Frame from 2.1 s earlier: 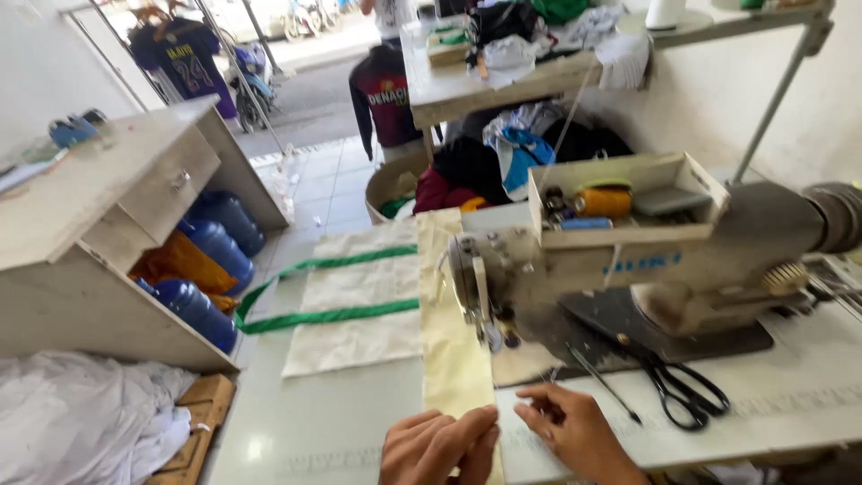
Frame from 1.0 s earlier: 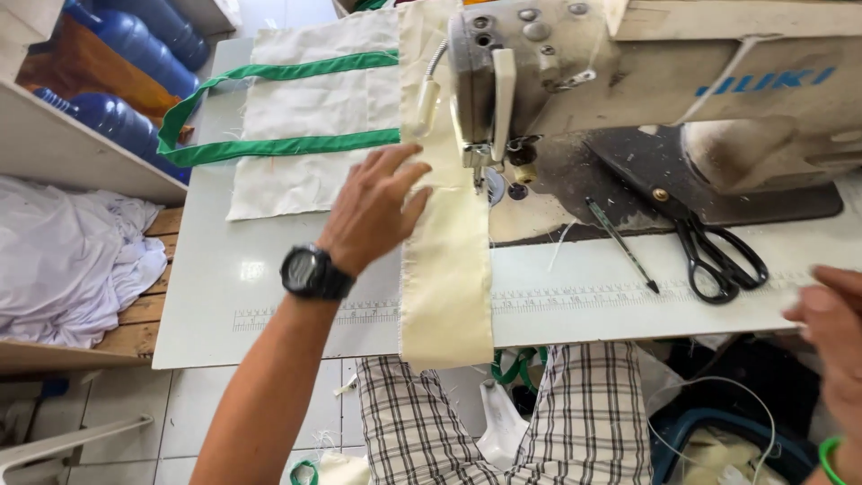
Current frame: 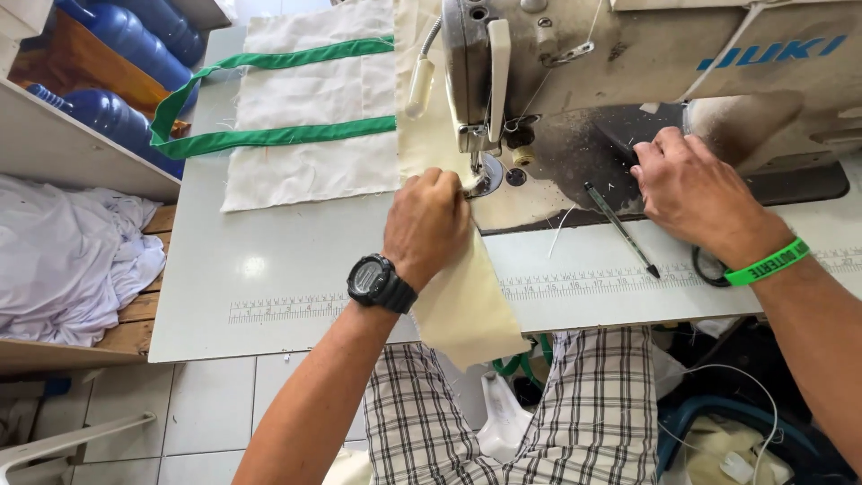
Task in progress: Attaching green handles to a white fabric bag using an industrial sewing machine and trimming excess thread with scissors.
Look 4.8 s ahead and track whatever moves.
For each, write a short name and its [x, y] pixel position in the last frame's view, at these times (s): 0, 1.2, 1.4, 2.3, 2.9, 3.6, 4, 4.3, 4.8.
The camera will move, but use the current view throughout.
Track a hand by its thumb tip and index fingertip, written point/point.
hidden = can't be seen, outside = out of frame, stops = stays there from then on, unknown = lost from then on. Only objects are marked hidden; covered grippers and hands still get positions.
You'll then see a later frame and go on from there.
black tailor scissors: [680, 209] [623, 206] [619, 204] [612, 202] stops
left hand: [459, 193]/[452, 205] [462, 195]/[471, 183] [468, 199]/[477, 189] [471, 199]/[480, 193] stops
right hand: [636, 174]/[646, 164] [512, 195]/[521, 174] [509, 195]/[515, 175] [499, 190]/[512, 184] stops

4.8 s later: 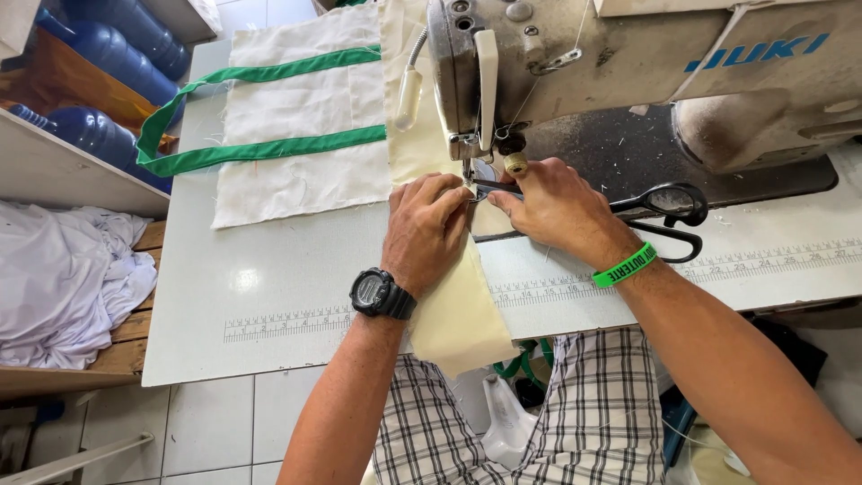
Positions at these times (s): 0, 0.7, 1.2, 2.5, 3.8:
black tailor scissors: [603, 207] [604, 211] [606, 220] [740, 212] [740, 212]
white bag panel with green handle: [303, 116] [303, 116] [303, 116] [298, 303] [266, 300]
cream fabric strip: [431, 194] [433, 195] [433, 198] [405, 199] [412, 231]
left hand: [467, 204]/[473, 199] [468, 205]/[474, 199] [470, 203]/[474, 201] [457, 269]/[436, 222] [415, 191]/[435, 158]
right hand: [491, 197]/[499, 188] [494, 192]/[501, 188] [495, 198]/[504, 186] [571, 338]/[588, 299] [402, 413]/[391, 378]

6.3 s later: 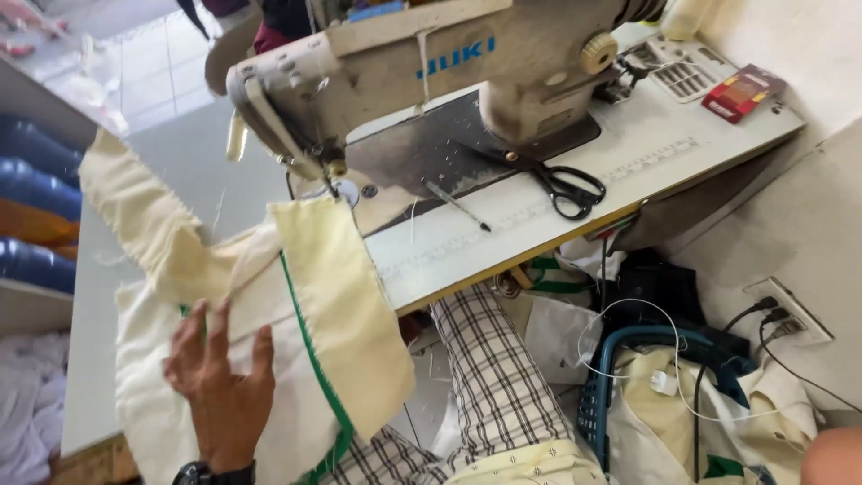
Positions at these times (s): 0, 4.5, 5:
left hand: [261, 338]/[220, 308] outside outside

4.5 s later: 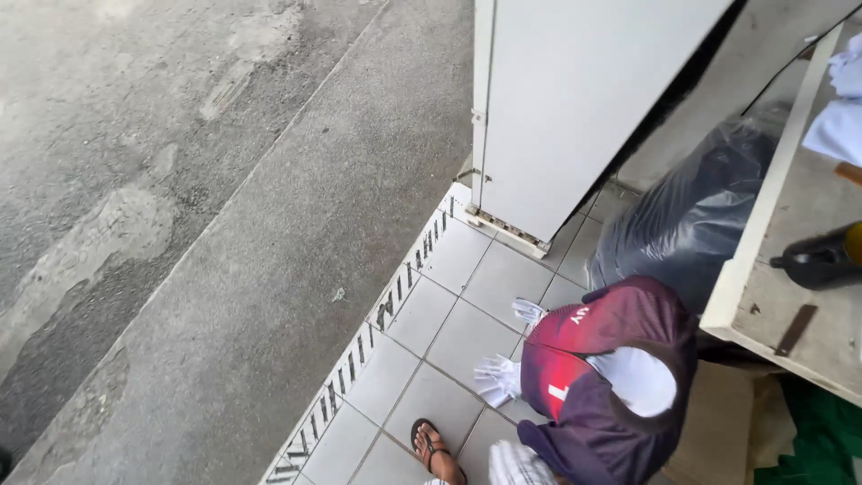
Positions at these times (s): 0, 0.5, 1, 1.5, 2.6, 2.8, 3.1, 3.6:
long-shackle metal padlock: hidden [519, 275] [504, 243] [495, 224] [495, 197] [489, 198] stops
left hand: [276, 437]/[281, 443] [454, 221]/[450, 220] [488, 195]/[489, 208] [473, 216]/[479, 214] [478, 194]/[484, 190] [471, 185]/[490, 186] stops

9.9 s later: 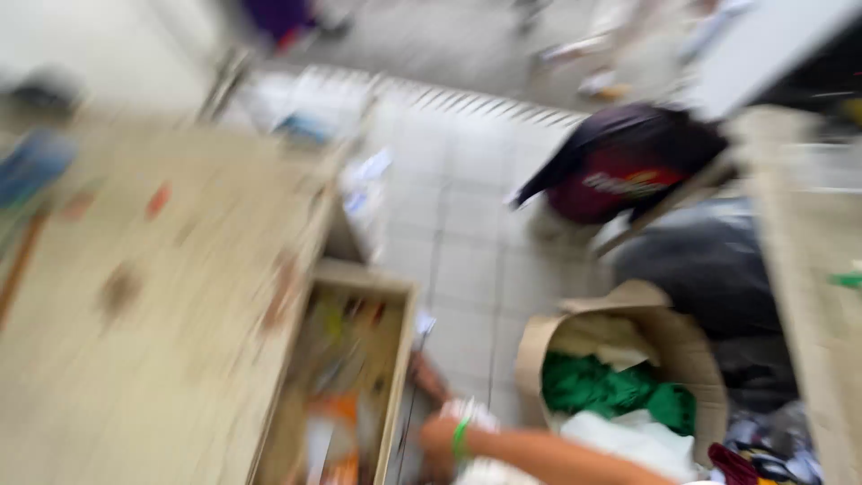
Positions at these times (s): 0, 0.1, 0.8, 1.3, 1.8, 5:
key on white string: hidden [452, 405] [457, 289] [445, 272] [334, 374] hidden
small dark lighter: hidden [341, 454] [385, 377] [369, 340] [343, 389] hidden
left hand: [334, 456]/[318, 442] [347, 451]/[336, 447] [368, 376]/[363, 363] [376, 354]/[368, 346] outside unknown
right hand: [433, 448]/[433, 423] [456, 426]/[456, 424] [458, 277]/[450, 280] [434, 281]/[417, 278] [312, 362]/[301, 375] unknown

